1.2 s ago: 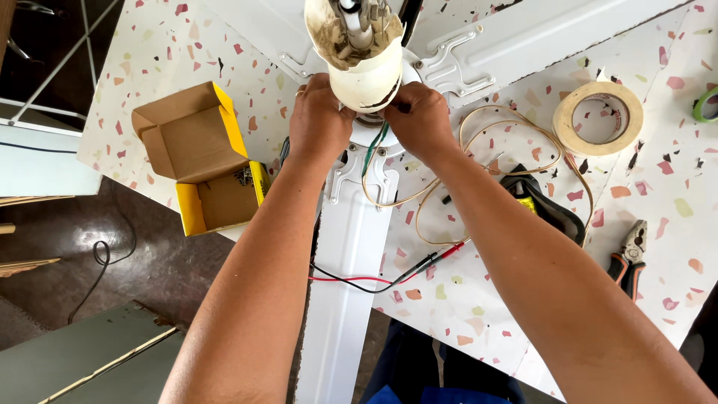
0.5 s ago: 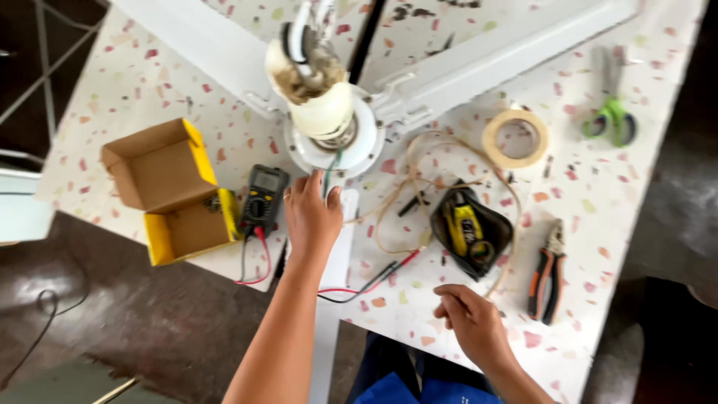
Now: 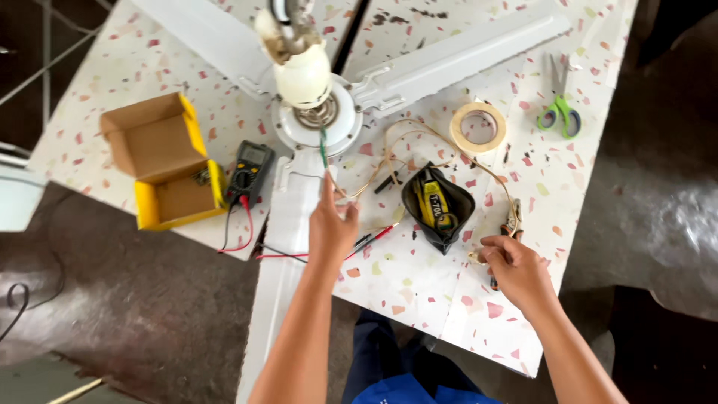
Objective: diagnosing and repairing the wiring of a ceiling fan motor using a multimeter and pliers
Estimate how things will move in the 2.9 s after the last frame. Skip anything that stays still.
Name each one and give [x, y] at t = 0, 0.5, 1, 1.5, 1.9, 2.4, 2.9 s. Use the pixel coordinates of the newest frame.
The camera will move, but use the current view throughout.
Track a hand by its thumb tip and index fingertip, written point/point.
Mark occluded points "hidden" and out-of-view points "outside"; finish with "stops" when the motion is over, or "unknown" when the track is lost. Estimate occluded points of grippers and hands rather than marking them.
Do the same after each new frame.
short black tubing sleeve: [384, 184] [384, 184] [379, 196] [373, 209] [319, 201] [304, 153] [310, 152]
beige power cord with plug: [449, 144] [432, 130] stops
left hand: [351, 207]/[327, 176] [354, 356]/[363, 337] [309, 264]/[298, 235] [297, 229]/[304, 197] [299, 142]/[301, 135] [301, 127]/[299, 110] [300, 122]/[303, 117]
right hand: [489, 251]/[481, 244] [415, 265]/[411, 257] [376, 193]/[380, 190] [364, 226]/[380, 202] [318, 175]/[317, 176] [310, 148]/[305, 145] [317, 145]/[312, 144]

